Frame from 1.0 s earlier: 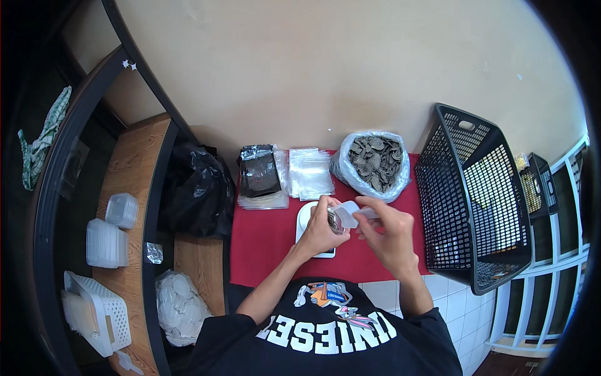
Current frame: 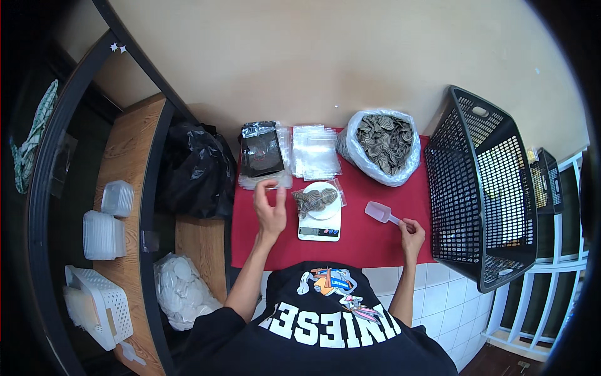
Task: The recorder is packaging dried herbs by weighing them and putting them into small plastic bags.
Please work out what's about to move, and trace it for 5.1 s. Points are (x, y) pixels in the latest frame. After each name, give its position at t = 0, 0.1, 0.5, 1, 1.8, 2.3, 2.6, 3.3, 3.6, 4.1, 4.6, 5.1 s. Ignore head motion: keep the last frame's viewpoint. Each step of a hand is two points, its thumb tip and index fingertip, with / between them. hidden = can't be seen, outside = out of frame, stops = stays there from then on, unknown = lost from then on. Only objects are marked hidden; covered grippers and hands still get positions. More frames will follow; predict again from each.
small clear plastic bag of dried herbs: (318, 198) (318, 198) (318, 198) (324, 196) (329, 198) (333, 199) (331, 199) (326, 195) (329, 196) (323, 201) (323, 201) (317, 201)
pinch of dark dried herb slices: hidden hidden hidden hidden (393, 156) (336, 187) hidden hidden hidden hidden hidden hidden
left hand: (285, 187)/(276, 183) (271, 190)/(266, 189) (275, 192)/(272, 193) (340, 215)/(322, 177) (345, 204)/(327, 177) (347, 204)/(330, 179) (348, 206)/(326, 178) (335, 206)/(324, 184) (340, 210)/(327, 172) (281, 190)/(275, 186) (303, 194)/(293, 186) (334, 209)/(324, 178)
right hand: (401, 221)/(404, 220) (402, 221)/(406, 220) (378, 210)/(380, 207) (392, 169)/(397, 164) (383, 157)/(390, 148) (335, 206)/(340, 191) (378, 170)/(380, 162) (325, 210)/(325, 199) (336, 197)/(338, 187) (373, 205)/(374, 206) (359, 197)/(358, 196) (334, 197)/(332, 194)

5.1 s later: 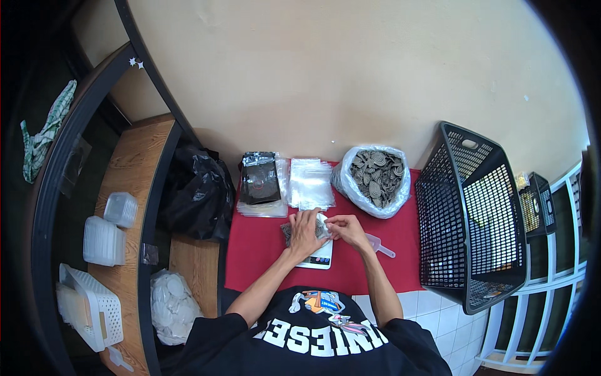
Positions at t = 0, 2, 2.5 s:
small clear plastic bag of dried herbs: (311, 229) (320, 222) (331, 226)
left hand: (327, 237)/(318, 208) (339, 223)/(309, 193) (320, 224)/(322, 208)
right hand: (327, 226)/(325, 223) (369, 198)/(370, 195) (339, 215)/(337, 210)

